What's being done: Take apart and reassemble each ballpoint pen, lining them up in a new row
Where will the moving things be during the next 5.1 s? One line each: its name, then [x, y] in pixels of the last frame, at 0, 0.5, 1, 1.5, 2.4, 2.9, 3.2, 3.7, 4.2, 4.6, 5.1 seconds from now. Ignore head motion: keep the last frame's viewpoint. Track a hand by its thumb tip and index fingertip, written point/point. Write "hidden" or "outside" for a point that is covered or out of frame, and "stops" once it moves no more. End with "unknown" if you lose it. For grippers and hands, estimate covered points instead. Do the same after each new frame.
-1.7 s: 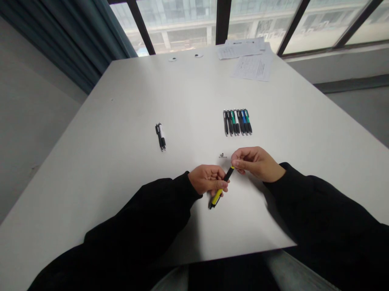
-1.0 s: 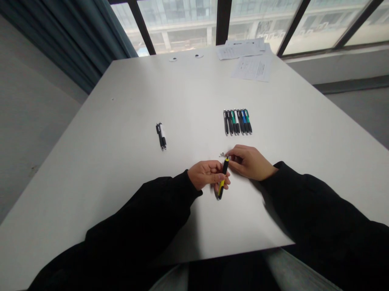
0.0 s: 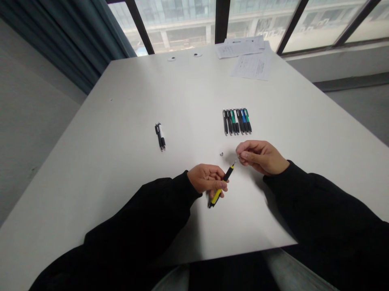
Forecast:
yellow and black pen: [222, 186] [222, 186] [221, 187] [223, 183] [223, 178] [221, 183] [221, 185] [221, 185] [220, 190] stops
silver pen tip cone: [221, 154] [221, 154] [221, 154] [221, 154] [228, 151] [232, 150] [232, 155] [233, 160] [234, 163] [236, 166] [237, 171]
right hand: [243, 155]/[239, 153] [240, 157]/[238, 157] [235, 166]/[235, 166] [237, 156]/[231, 154] [222, 154]/[217, 148] [235, 151]/[232, 144] [233, 159]/[230, 152] [234, 163]/[231, 161] [227, 170]/[247, 173] [232, 170]/[237, 171] [231, 168]/[248, 174]

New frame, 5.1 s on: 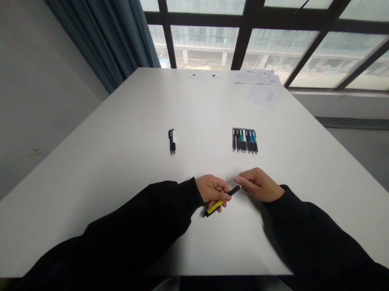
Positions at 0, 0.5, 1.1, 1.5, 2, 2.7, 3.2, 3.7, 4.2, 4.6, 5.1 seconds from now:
yellow and black pen: [221, 201] [221, 200] [222, 170] [232, 183] [232, 191] [233, 193] [221, 157] [225, 142] [230, 138] [233, 139] [232, 140]
left hand: [234, 199]/[228, 199] [234, 197]/[229, 199] [224, 172]/[222, 168] [228, 186]/[230, 182] [232, 202]/[234, 195] [232, 203]/[234, 195] [229, 164]/[223, 164] [227, 155]/[220, 152] [226, 158]/[221, 158] [227, 159]/[222, 160] [223, 160]/[222, 160]
right hand: [235, 182]/[249, 191] [238, 180]/[246, 188] [233, 184]/[228, 175] [242, 173]/[240, 171] [238, 165]/[232, 171] [236, 166]/[229, 169] [222, 176]/[227, 183] [227, 156]/[230, 161] [228, 148]/[232, 154] [232, 148]/[235, 154] [232, 151]/[235, 155]

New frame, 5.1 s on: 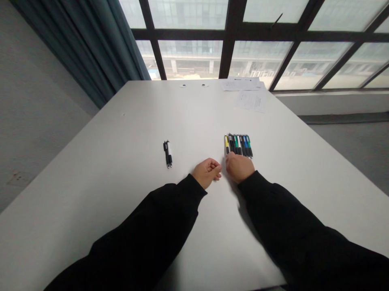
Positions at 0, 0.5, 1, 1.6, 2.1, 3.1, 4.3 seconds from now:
white and black pen: [170, 153] [170, 153] [170, 153] [170, 153] [170, 153] [186, 153] [217, 177]
left hand: [220, 168]/[219, 169] [221, 170]/[219, 170] [221, 170]/[219, 170] [220, 171]/[219, 170] [216, 168]/[215, 167] [180, 161]/[181, 159] [203, 182]/[198, 178]
right hand: [228, 158]/[231, 161] [228, 156]/[231, 160] [225, 155]/[232, 156] [222, 157]/[227, 152] [222, 157]/[225, 154] [216, 164]/[214, 160] [239, 181]/[235, 179]

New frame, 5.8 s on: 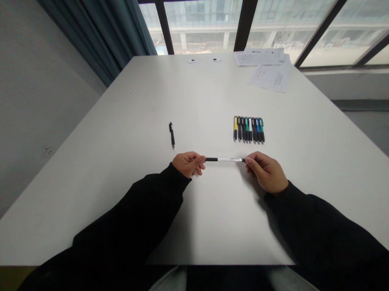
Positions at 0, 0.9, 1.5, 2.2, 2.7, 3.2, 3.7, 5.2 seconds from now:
white and black pen: [224, 159] [225, 162] [214, 164] [205, 183] [203, 180] [202, 175] [202, 174] [198, 169]
silver pen tip cone: hidden hidden hidden hidden hidden [230, 176] [231, 173] [235, 166]
left hand: [208, 155]/[204, 164] [208, 157]/[204, 173] [236, 187]/[232, 181] [233, 183]/[224, 185] [229, 177]/[222, 186] [227, 172]/[216, 187] [228, 171]/[220, 185] [219, 167]/[223, 176]
right hand: [247, 159]/[248, 166] [248, 157]/[251, 171] [237, 168]/[235, 182] [231, 175]/[235, 188] [231, 178]/[231, 183] [230, 183]/[228, 182] [230, 179]/[232, 171] [237, 169]/[236, 166]

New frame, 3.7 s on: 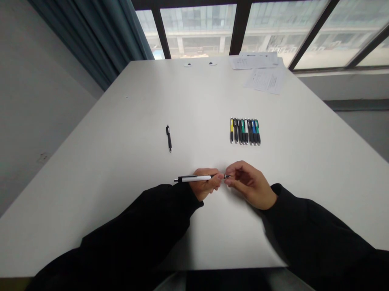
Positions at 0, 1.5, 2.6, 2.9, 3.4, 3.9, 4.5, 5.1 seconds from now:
white and black pen: [198, 179] [194, 173] stops
silver pen tip cone: [227, 176] [232, 169] [230, 166] stops
small pen spring: hidden [223, 174] [224, 171] [225, 172] [233, 168] stops
left hand: [224, 174]/[217, 189] [216, 170]/[220, 179] stops
right hand: [227, 182]/[228, 174] [234, 171]/[233, 169] [232, 171]/[232, 172] [233, 175]/[232, 176] [237, 170]/[236, 171] [235, 170]/[235, 169] [235, 169]/[234, 169] [233, 175]/[231, 172]

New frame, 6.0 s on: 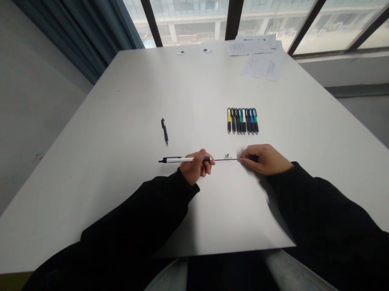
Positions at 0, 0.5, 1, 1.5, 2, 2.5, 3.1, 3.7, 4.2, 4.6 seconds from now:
white and black pen: [185, 160] [186, 160] [186, 160] [188, 160] [197, 164] [223, 163] [226, 160] stops
left hand: [205, 147]/[212, 164] [206, 148]/[212, 164] [206, 148]/[212, 164] [203, 149]/[215, 166] [212, 164]/[222, 165] [212, 166]/[210, 165] [211, 162]/[216, 163] [211, 164]/[216, 165] [209, 161]/[213, 162] [208, 162]/[208, 161]
right hand: [242, 161]/[241, 161] [242, 160]/[241, 160] [242, 159]/[242, 160] [237, 161]/[237, 157] [227, 169]/[225, 166] [244, 165]/[242, 162] [245, 162]/[246, 161] stops

